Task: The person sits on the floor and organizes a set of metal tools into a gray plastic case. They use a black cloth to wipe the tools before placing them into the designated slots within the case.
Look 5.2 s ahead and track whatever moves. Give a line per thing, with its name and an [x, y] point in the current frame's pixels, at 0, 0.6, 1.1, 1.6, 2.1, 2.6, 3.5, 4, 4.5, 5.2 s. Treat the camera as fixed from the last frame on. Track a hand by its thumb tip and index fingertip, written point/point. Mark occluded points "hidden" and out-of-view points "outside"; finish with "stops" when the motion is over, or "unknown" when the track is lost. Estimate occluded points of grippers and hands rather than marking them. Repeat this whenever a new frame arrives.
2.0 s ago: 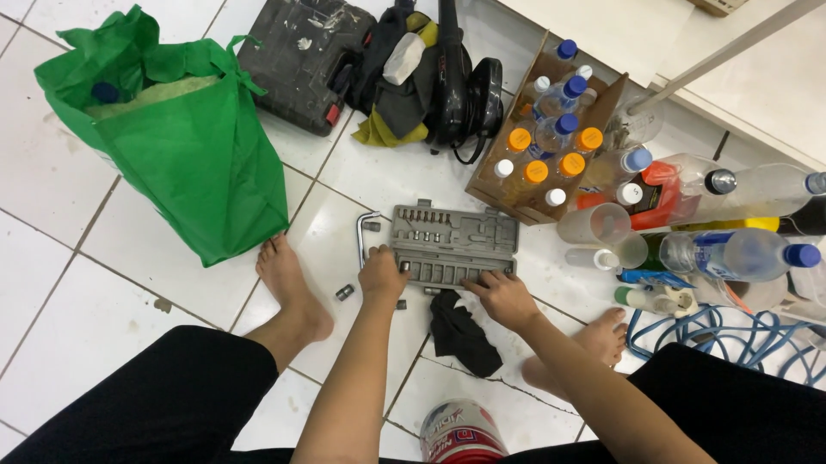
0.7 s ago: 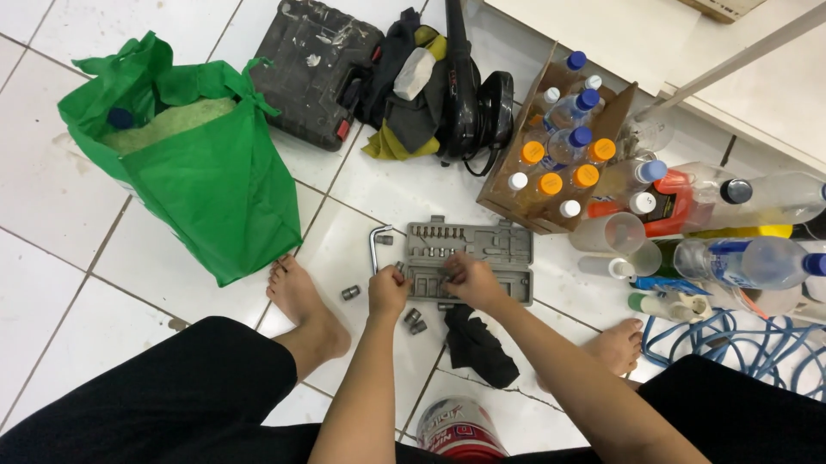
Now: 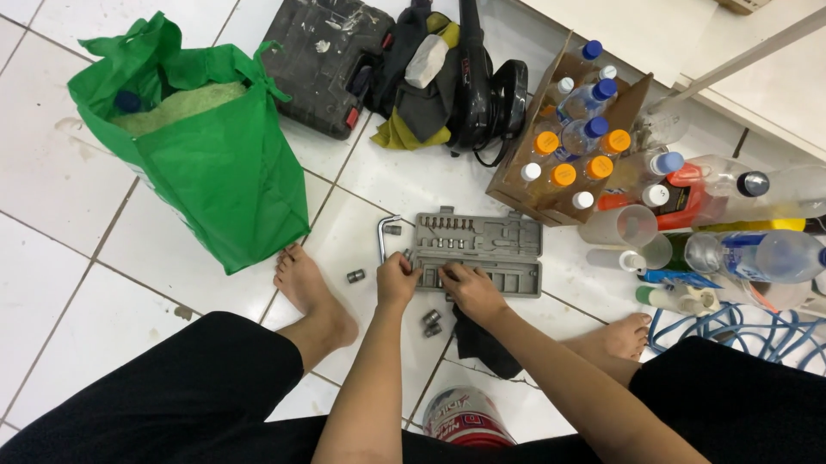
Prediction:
black cloth: [484, 344] [484, 344] [484, 344] [484, 344] [484, 344] [484, 344] [486, 343] [484, 338] [478, 302] [470, 254]
metal socket: [355, 276] [355, 276] [355, 276] [355, 276] [355, 276] [355, 276] [386, 266] hidden hidden hidden
metal socket: [448, 273] [441, 279] [465, 247] [453, 268] [448, 278] [440, 280] stops
left hand: [418, 271]/[408, 270] [411, 264]/[394, 255] [416, 281]/[404, 275] [418, 282]/[406, 277] [417, 281]/[405, 276] [420, 275]/[405, 274] [389, 265]/[387, 256] [409, 288]/[408, 277] [407, 298]/[405, 279] [470, 281]/[464, 273]
right hand: [446, 286]/[439, 276] [451, 285]/[446, 269] [463, 256]/[453, 240] [448, 273]/[442, 256] [446, 281]/[444, 275] [445, 316]/[441, 308] [484, 331]/[469, 314] [480, 324]/[470, 321] [498, 273]/[490, 273] [494, 246]/[478, 241]

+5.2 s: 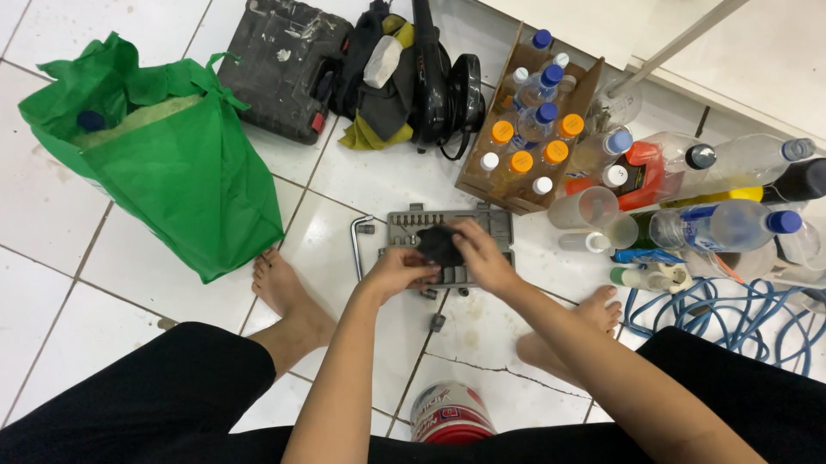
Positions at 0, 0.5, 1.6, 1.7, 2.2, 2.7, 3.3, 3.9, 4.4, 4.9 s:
black cloth: [440, 245] [464, 250] [483, 338] stops
metal socket: hidden [450, 229] [459, 214] [467, 217] [499, 256] [490, 269] [490, 272] [483, 266] [480, 275] [480, 281]
left hand: [440, 271]/[436, 264] [461, 234]/[453, 224] [468, 226]/[459, 207] [475, 229]/[468, 210] [403, 265]/[391, 245] [383, 281]/[374, 273] [388, 277]/[379, 274] [392, 281]/[387, 280] stops
right hand: [457, 234]/[443, 231] [464, 207]/[458, 215] [480, 234]/[459, 242] [483, 212]/[455, 221] [492, 268]/[492, 247] [488, 276]/[488, 263] [490, 280]/[487, 270] [482, 275]/[473, 255] [479, 281]/[474, 274] [477, 291]/[476, 277]

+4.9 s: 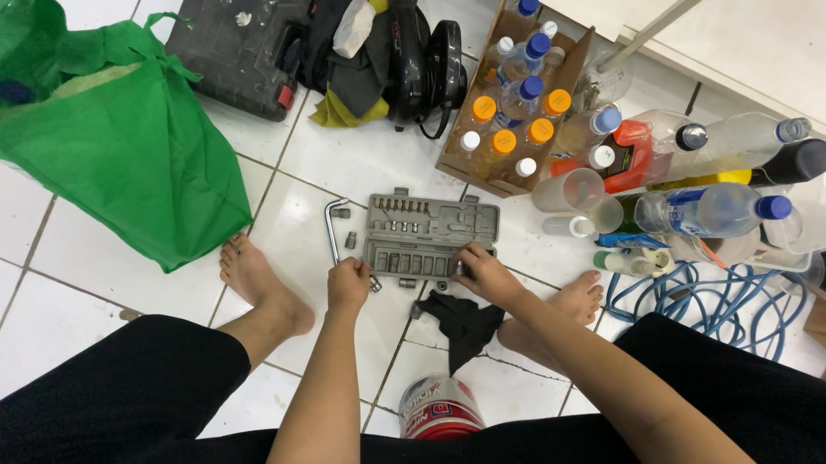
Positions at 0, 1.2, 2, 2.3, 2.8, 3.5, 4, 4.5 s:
metal socket: [460, 268] [452, 260] [452, 260] [452, 262] [454, 262] [445, 261] [438, 260] [438, 260]
left hand: [365, 268]/[362, 270] [360, 270]/[359, 269] [371, 261]/[361, 262] [377, 268]/[362, 267] [376, 270]/[361, 267] [379, 268]/[364, 267] [380, 268]/[364, 270] [397, 295]/[383, 306]
right hand: [457, 279]/[456, 264] [439, 295]/[434, 290] [452, 271]/[448, 255] [456, 272]/[456, 254] [451, 272]/[447, 258] [443, 278]/[438, 262] [435, 291]/[435, 282] [435, 300]/[435, 296]

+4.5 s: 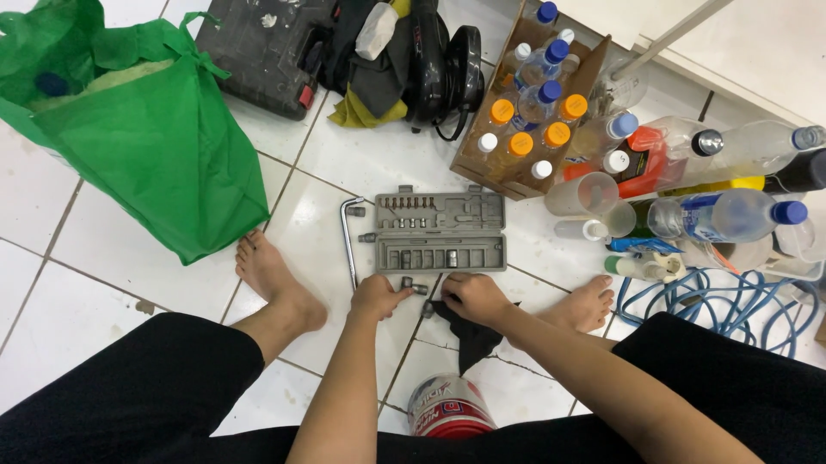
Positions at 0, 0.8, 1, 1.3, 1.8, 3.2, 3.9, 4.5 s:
black cloth: [474, 335] [472, 336] [471, 335] [465, 264] [461, 250] [490, 310] stops
metal socket: [407, 284] [405, 259] [413, 256] hidden hidden [461, 227] [499, 249] [466, 255]
left hand: [410, 292]/[395, 303] [400, 256]/[401, 273] [410, 254]/[412, 272] [448, 258]/[449, 273] [458, 228]/[469, 242] [456, 241]/[450, 222] [369, 241]/[373, 220] [366, 252]/[367, 241]
right hand: [447, 298]/[447, 294] [447, 297]/[450, 291] [471, 322]/[459, 314] [472, 250]/[463, 242] [473, 207]/[466, 211] [457, 236]/[451, 228] [486, 268]/[491, 252] [467, 266]/[469, 254]

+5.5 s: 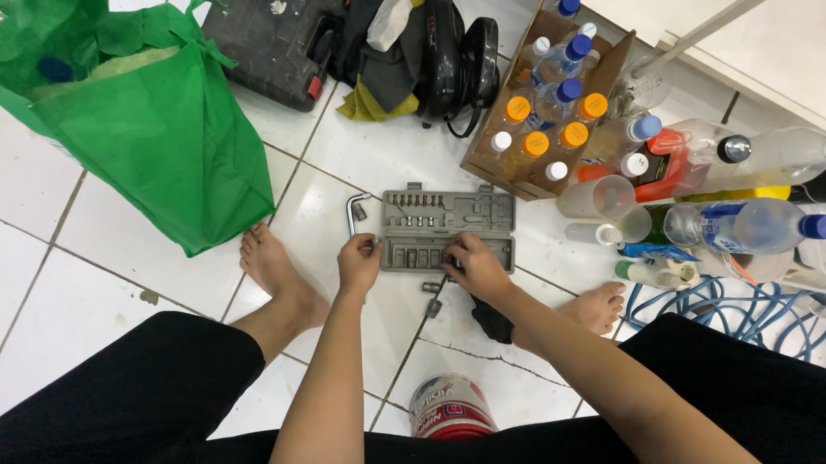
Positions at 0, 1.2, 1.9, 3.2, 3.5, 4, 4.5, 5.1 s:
black cloth: [492, 320] [488, 312] [449, 258] [482, 311] [482, 311] [482, 311] [483, 309] [486, 295]
metal socket: [359, 211] [359, 211] [359, 211] [359, 211] [359, 211] [359, 211] [357, 210] [367, 230]
metal socket: [374, 241] [428, 237] [431, 236] [435, 241] [412, 252] [410, 258] stops
left hand: [381, 246]/[375, 238] [435, 245]/[433, 231] [450, 250]/[445, 229] [389, 234]/[384, 232] [384, 262]/[379, 258] [383, 261]/[379, 257] [375, 230]/[367, 211] [373, 229]/[363, 231]
right hand: [445, 264]/[446, 255] [489, 320]/[484, 299] [448, 247]/[449, 247] [437, 245]/[432, 234] [407, 260]/[404, 251] [414, 262]/[403, 256] [489, 322]/[479, 303] [489, 288]/[482, 276]

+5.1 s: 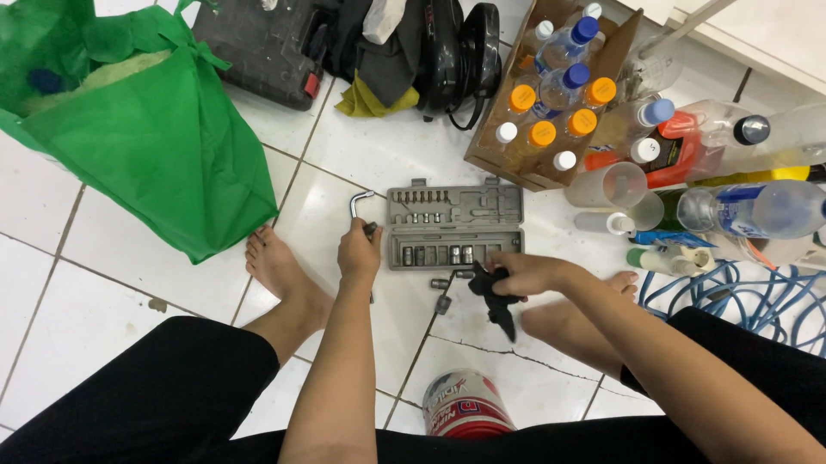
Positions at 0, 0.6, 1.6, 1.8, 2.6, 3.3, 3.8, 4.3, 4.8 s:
black cloth: [496, 295] [460, 235] [505, 305] [505, 305] [505, 305] [505, 305] [510, 288] [505, 296] [505, 296]
metal socket: [370, 229] hidden [459, 186] [462, 190] [442, 252] [436, 256] [432, 258] [432, 258] hidden
metal socket: [443, 304] [443, 304] [443, 304] [443, 304] [443, 304] [443, 304] [443, 304] [444, 305] [443, 218]
left hand: [376, 229]/[367, 231] [459, 221]/[461, 220] [453, 182]/[462, 189] [453, 184]/[461, 196] [392, 250]/[389, 250] [392, 250]/[386, 251] [404, 237]/[402, 245] [418, 249]/[413, 260] [443, 212]/[448, 223]
right hand: [498, 285]/[490, 273] [470, 242]/[453, 205] [480, 205]/[483, 184] [472, 205]/[475, 173] [442, 259]/[442, 247] [439, 263]/[428, 258] [457, 289]/[459, 285] [437, 316]/[447, 299] [479, 267]/[504, 248]

